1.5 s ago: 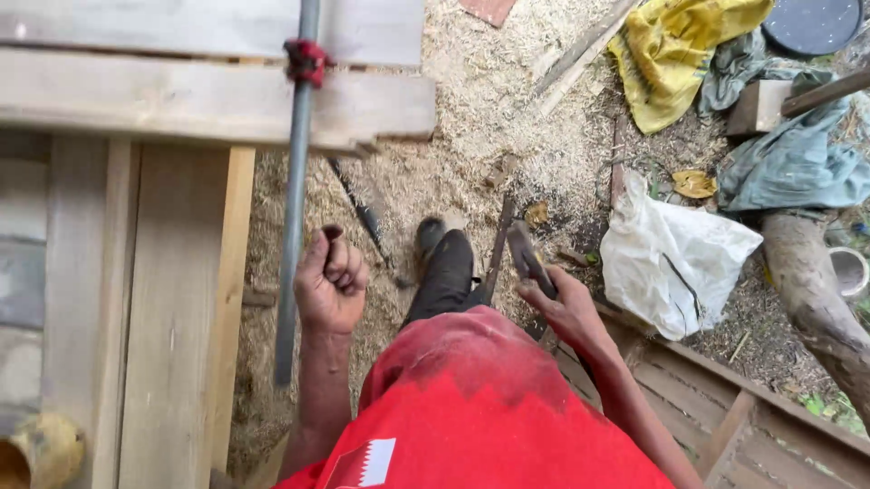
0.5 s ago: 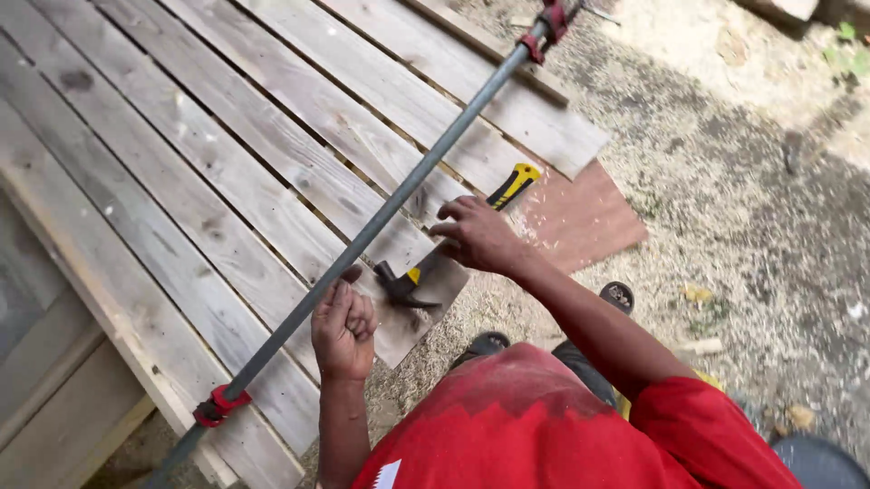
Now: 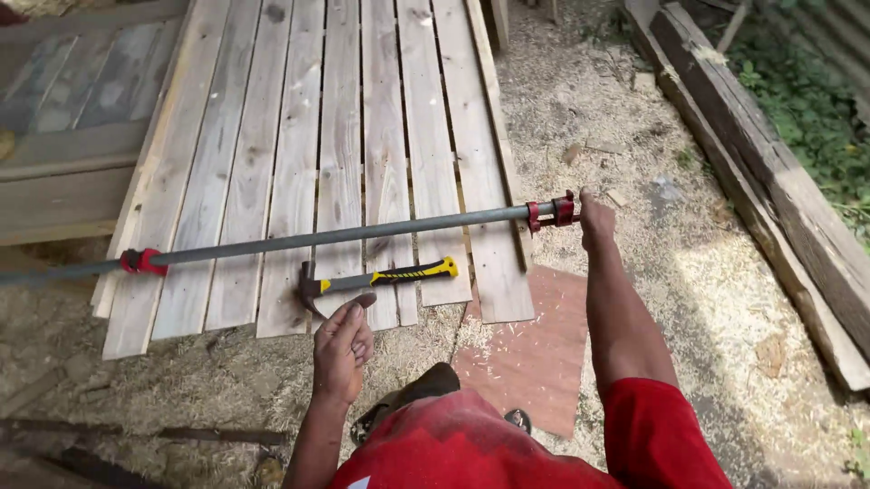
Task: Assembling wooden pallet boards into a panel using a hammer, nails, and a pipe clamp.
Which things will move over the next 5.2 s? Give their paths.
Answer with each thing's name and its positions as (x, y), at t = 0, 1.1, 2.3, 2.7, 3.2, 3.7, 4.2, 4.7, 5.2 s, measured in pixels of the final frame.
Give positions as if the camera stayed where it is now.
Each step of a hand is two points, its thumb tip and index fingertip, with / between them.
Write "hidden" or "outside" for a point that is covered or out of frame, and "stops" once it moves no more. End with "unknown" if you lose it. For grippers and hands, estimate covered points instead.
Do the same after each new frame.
long steel pipe clamp with red jaws: (306, 240) (306, 240) (306, 240) (306, 240) (363, 236) (326, 219) (337, 185) (423, 45) outside
left hand: (354, 308)/(369, 299) (335, 230)/(342, 224) (417, 244)/(420, 237) (425, 275)/(423, 266) (460, 253)/(457, 246) (352, 187)/(368, 177) (376, 87)/(390, 98) outside outside
right hand: (585, 187)/(583, 212) (629, 345)/(644, 357) (640, 174)/(607, 215) (638, 174)/(603, 223) (576, 212)/(554, 194) (563, 100)/(554, 88) (554, 71)/(541, 68) outside outside

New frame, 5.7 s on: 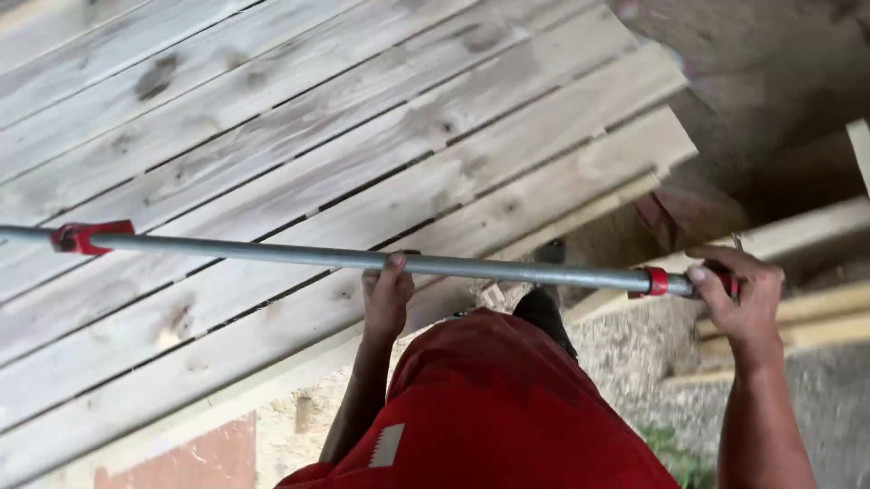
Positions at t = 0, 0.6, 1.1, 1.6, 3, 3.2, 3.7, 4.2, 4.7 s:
long steel pipe clamp with red jaws: (353, 258) (444, 182) (428, 191) (508, 111) outside outside outside outside (485, 34)
left hand: (396, 262)/(414, 265) (466, 165)/(474, 191) (464, 154)/(474, 175) (564, 51)/(574, 51) outside outside outside/(739, 37) (648, 165)/(623, 201) (602, 202)/(604, 216)
right hand: (689, 270)/(694, 255) (702, 68)/(708, 72) (736, 58)/(738, 62) outside outside/(698, 9) outside/(698, 12) (701, 50)/(670, 63) (598, 175)/(604, 188) (515, 38)/(472, 40)

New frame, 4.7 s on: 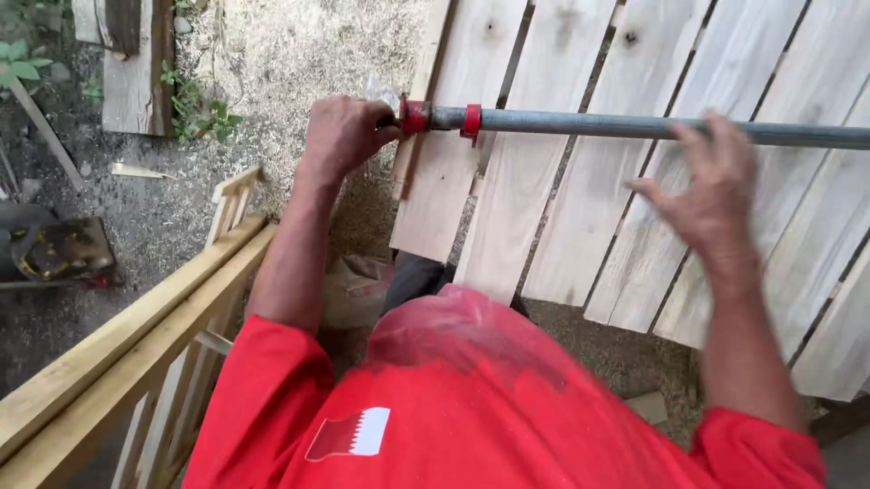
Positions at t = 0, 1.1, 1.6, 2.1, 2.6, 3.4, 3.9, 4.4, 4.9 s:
long steel pipe clamp with red jaws: (666, 128) (517, 91) (604, 160) (605, 152) (571, 52) (538, 75) (561, 64) (531, 56) (515, 54)
left hand: (397, 139)/(384, 132) (180, 7)/(164, 16) (207, 57)/(234, 79) (206, 69)/(233, 78) outside outside (349, 3)/(362, 25) outside/(366, 15) outside/(359, 4)
right hand: (624, 192)/(669, 138) (569, 114)/(605, 117) (543, 160)/(578, 136) outside (832, 113)/(821, 126) (643, 74)/(660, 91) (636, 77)/(652, 89) (636, 71)/(656, 72) (416, 53)/(425, 20)

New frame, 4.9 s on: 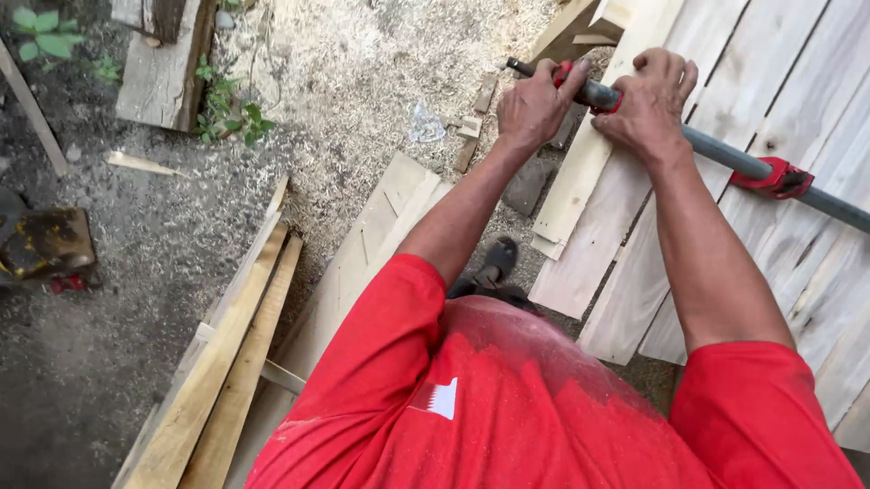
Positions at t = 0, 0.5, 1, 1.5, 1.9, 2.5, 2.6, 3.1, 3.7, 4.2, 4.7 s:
long steel pipe clamp with red jaws: (720, 152) (715, 156) (735, 170) (757, 185) (772, 205) (749, 189) (733, 176) (720, 168) (733, 174) (725, 176) (633, 129)
left hand: (583, 64)/(552, 71) (582, 78)/(551, 82) (583, 85)/(556, 94) (580, 103)/(555, 87) (510, 46)/(498, 102) (541, 61)/(527, 82) (526, 90)/(524, 98) (496, 122)/(497, 114) (528, 21)/(526, 65) (502, 132)/(485, 129) (498, 125)/(487, 149)
right hand: (593, 124)/(611, 97) (578, 127)/(593, 88) (643, 156)/(675, 122) (582, 132)/(610, 103) (556, 131)/(603, 111) (566, 121)/(608, 110) (561, 116)/(604, 105) (555, 110)/(599, 104) (549, 120)/(593, 110) (559, 121)/(603, 103) (579, 100)/(600, 80)

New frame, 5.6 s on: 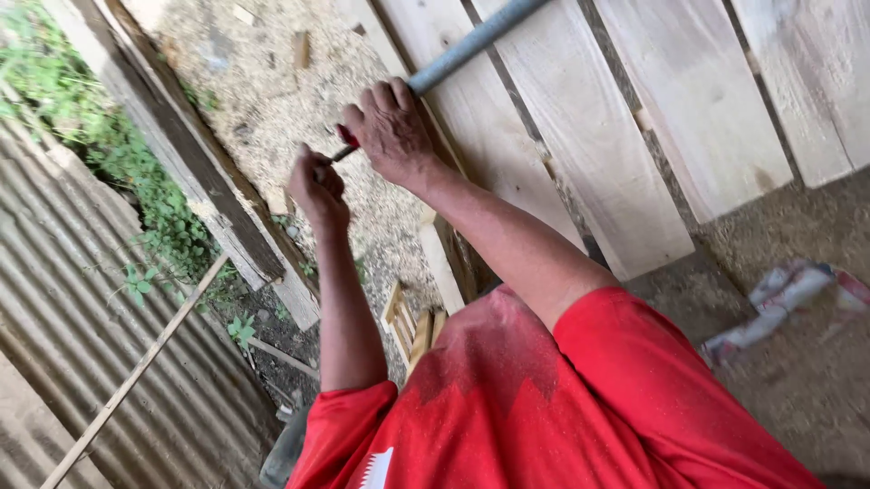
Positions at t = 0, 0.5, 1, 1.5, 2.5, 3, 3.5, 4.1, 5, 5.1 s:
long steel pipe clamp with red jaws: (469, 45) outside (533, 26) stops
small bunch of dark nails: hidden hidden (368, 278) (515, 342) (401, 320) (364, 307) (338, 259) (185, 150) (203, 187) (196, 174)
left hand: (294, 152)/(324, 166) (307, 157)/(327, 152) (343, 271)/(353, 257) (488, 339)/(484, 332) (388, 312)/(384, 311) (356, 299)/(355, 290) (321, 242)/(327, 229) (160, 127)/(161, 103) (191, 174)/(196, 170) (185, 161)/(192, 160)
right hand: (364, 127)/(360, 121) (383, 150)/(352, 116) (651, 270)/(640, 239) outside (867, 111)/outside unknown

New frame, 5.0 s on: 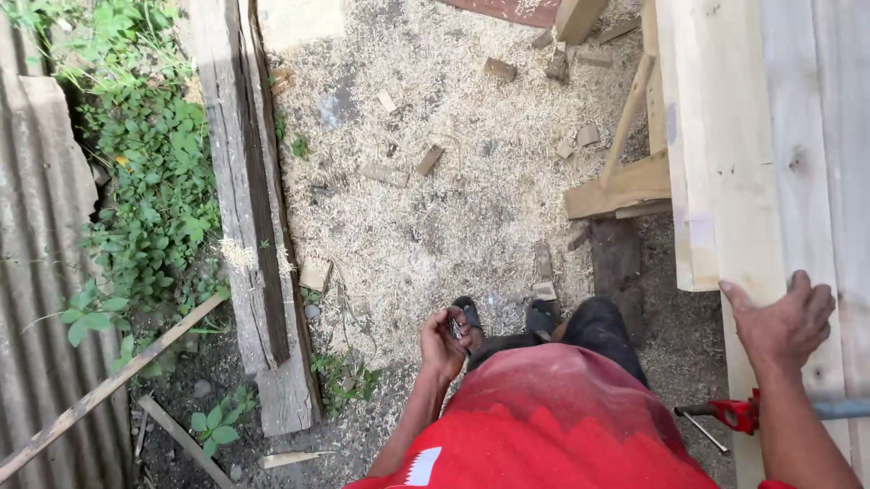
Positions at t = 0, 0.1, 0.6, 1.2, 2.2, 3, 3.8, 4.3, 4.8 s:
claw hammer with yellow and black handle: hidden hidden hidden outside hidden (504, 412) outside outside outside
left hand: (444, 308)/(453, 306) (444, 292)/(454, 296) (483, 46)/(495, 47) outside unknown
right hand: (727, 291)/(802, 285) (727, 292)/(802, 286) (757, 198)/(795, 208) (769, 9)/(807, 15) outside (502, 388)/(495, 389) (518, 470)/(525, 460) outside outside

